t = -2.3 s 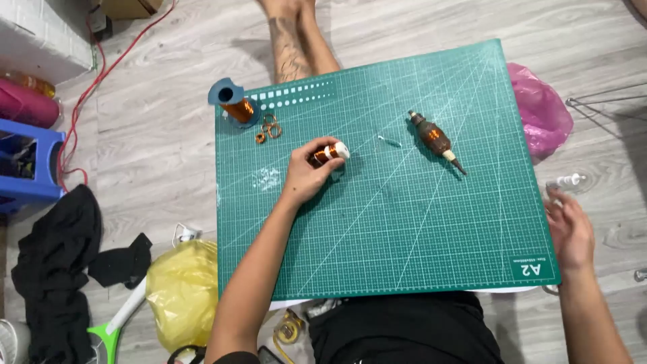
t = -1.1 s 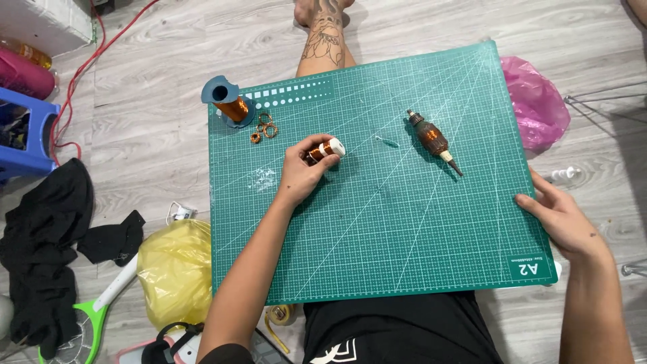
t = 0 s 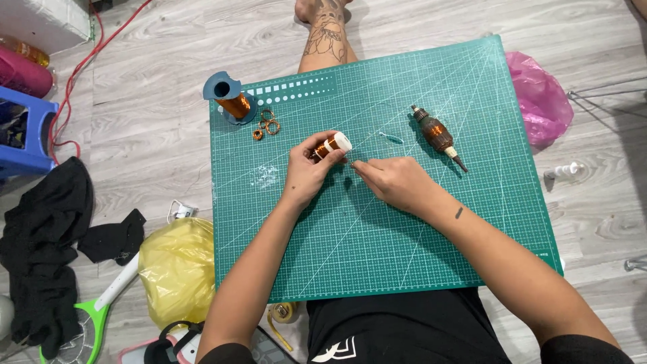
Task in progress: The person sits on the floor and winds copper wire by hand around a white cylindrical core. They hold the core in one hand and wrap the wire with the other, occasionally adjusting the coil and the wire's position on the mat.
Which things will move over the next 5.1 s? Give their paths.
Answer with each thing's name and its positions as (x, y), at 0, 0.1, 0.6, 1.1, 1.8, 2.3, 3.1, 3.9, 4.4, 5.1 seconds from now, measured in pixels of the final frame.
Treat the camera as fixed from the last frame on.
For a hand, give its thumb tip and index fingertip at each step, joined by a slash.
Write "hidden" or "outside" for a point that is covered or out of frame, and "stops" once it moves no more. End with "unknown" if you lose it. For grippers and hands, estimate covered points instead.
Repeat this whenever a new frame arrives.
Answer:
white core wound with copper wire: (332, 147) (332, 146) (343, 158) (359, 174) (353, 165) (336, 145) (348, 162) (356, 166) (339, 149) (350, 161)
left hand: (343, 151)/(337, 133) (344, 152)/(338, 133) (358, 170)/(352, 147) (367, 184)/(365, 163) (365, 173)/(358, 153) (349, 151)/(337, 132) (361, 174)/(357, 153) (365, 174)/(357, 156) (354, 155)/(343, 139) (356, 170)/(353, 150)
right hand: (362, 169)/(352, 160) (362, 170)/(352, 164) (371, 161)/(363, 159) (374, 156)/(368, 153) (375, 158)/(362, 160) (363, 170)/(358, 166) (373, 164)/(361, 164) (375, 169)/(374, 175) (368, 178)/(362, 176) (375, 165)/(365, 165)

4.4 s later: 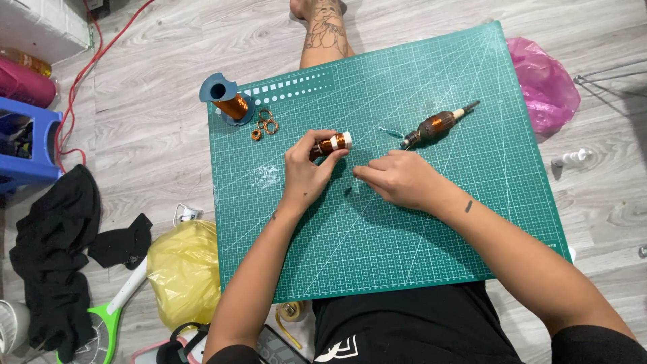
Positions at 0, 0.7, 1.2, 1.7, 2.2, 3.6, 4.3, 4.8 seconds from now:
white core wound with copper wire: (333, 144) (344, 156) (356, 167) (350, 161) (354, 165) (338, 153) (345, 166) (337, 146)
left hand: (349, 149)/(336, 133) (350, 165)/(346, 144) (363, 178)/(362, 156) (356, 173)/(355, 152) (356, 174)/(356, 156) (346, 163)/(344, 143) (346, 176)/(347, 158) (344, 156)/(335, 133)
right hand: (363, 172)/(358, 171) (370, 158)/(359, 159) (381, 140)/(370, 145) (374, 148)/(367, 154) (380, 132)/(364, 136) (367, 156)/(355, 157) (366, 154)/(360, 154) (349, 172)/(355, 177)

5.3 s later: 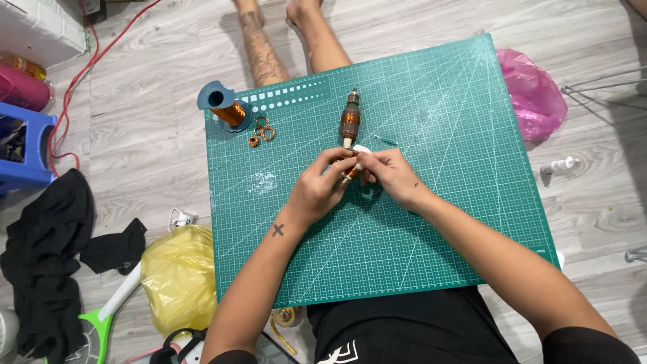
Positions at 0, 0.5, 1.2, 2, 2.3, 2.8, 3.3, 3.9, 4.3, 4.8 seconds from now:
white core wound with copper wire: (355, 164) (362, 151) (357, 159) (353, 160) (346, 160) (340, 158) (329, 154) (308, 153) (279, 127) (263, 122)
brown motor armature with copper windings: (350, 122) (350, 122) (350, 122) (350, 122) (350, 122) (350, 122) (350, 122) (334, 121) (332, 119) (335, 128)
left hand: (350, 169)/(357, 157) (228, 152)/(231, 106) (257, 145)/(266, 168) (309, 166)/(330, 139) (360, 176)/(354, 139) (351, 169)/(342, 142) (342, 158)/(334, 138) (323, 160)/(312, 137) (299, 136)/(282, 102) (184, 47)/(193, 26)
right hand: (358, 152)/(365, 182) (368, 143)/(360, 155) (359, 154)/(352, 162) (356, 159)/(349, 168) (355, 165)/(352, 174) (351, 161)/(352, 176) (349, 168)/(341, 164) (351, 147)/(328, 102) (337, 132)/(326, 107) (338, 138)/(327, 116)

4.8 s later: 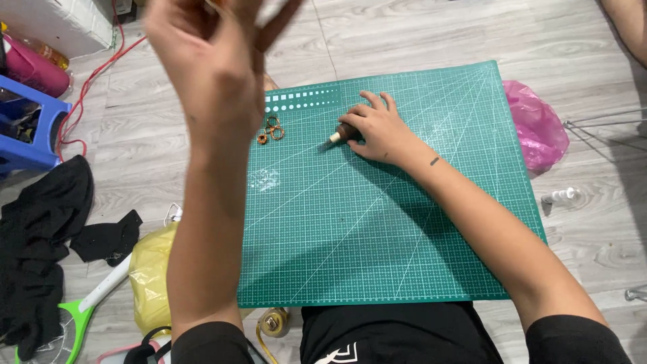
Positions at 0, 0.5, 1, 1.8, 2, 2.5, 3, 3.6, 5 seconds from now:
white core wound with copper wire: (294, 103) (280, 99) (267, 96) (344, 149) (349, 154) (333, 145) (354, 164) (354, 164) (344, 151)
brown motor armature with copper windings: (352, 130) (363, 120) (444, 99) stops
right hand: (351, 143)/(344, 122) (363, 130)/(354, 106) (437, 111)/(446, 82) (413, 120)/(413, 88) (366, 177)/(356, 124) (360, 173)/(348, 162) (381, 152)/(373, 149) (375, 169)/(374, 171) (372, 178)/(369, 181)

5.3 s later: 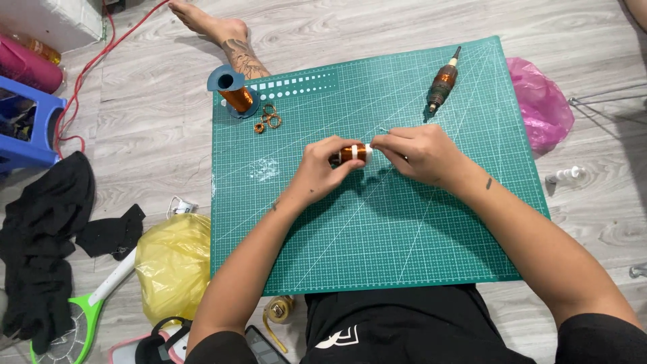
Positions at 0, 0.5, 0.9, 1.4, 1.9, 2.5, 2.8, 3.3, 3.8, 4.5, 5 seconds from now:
white core wound with copper wire: (353, 154) (357, 153) (344, 140) (357, 159) (368, 165) (339, 136) (359, 159) (356, 155) (343, 137) (359, 154) (362, 158)
left hand: (362, 162)/(360, 144) (366, 164)/(364, 140) (357, 144)/(348, 127) (367, 165)/(366, 147) (374, 174)/(376, 151) (352, 143)/(343, 125) (369, 168)/(367, 147) (367, 166)/(364, 139) (358, 144)/(349, 125) (365, 163)/(366, 147) (369, 169)/(367, 150)
right hand: (381, 139)/(369, 140) (375, 152)/(371, 155) (366, 160)/(369, 160) (381, 143)/(374, 146) (383, 137)/(377, 139) (370, 165)/(364, 165) (383, 142)/(374, 141) (380, 145)/(374, 150) (373, 156)/(373, 158) (381, 140)/(378, 141) (386, 135)/(381, 135)

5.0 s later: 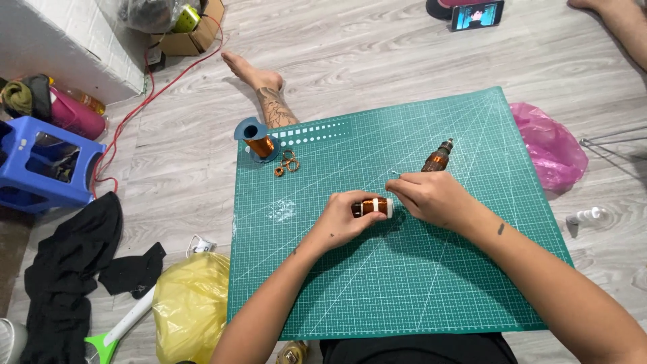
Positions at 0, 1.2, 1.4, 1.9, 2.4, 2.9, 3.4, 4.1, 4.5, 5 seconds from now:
white core wound with copper wire: (374, 207) (371, 188) (372, 189) (367, 191) (348, 179) (348, 177) (318, 162) (196, 152) (100, 194) (197, 162)
brown motor armature with copper windings: (437, 162) (437, 162) (437, 162) (411, 156) (410, 161) (424, 157) (442, 159) (467, 141) (482, 128) (479, 128)
left hand: (381, 218)/(378, 199) (378, 198)/(373, 176) (380, 201)/(374, 178) (375, 203)/(368, 181) (358, 189)/(350, 169) (352, 187)/(351, 171) (324, 168)/(318, 156) (206, 149)/(189, 144) (107, 185)/(90, 188) (203, 172)/(184, 153)
right hand: (396, 186)/(391, 186) (394, 186)/(389, 195) (393, 188)/(393, 190) (407, 176)/(392, 155) (403, 173)/(402, 148) (418, 164)/(416, 146) (439, 169)/(435, 147) (472, 152)/(463, 128) (493, 137)/(474, 113) (477, 135)/(457, 110)

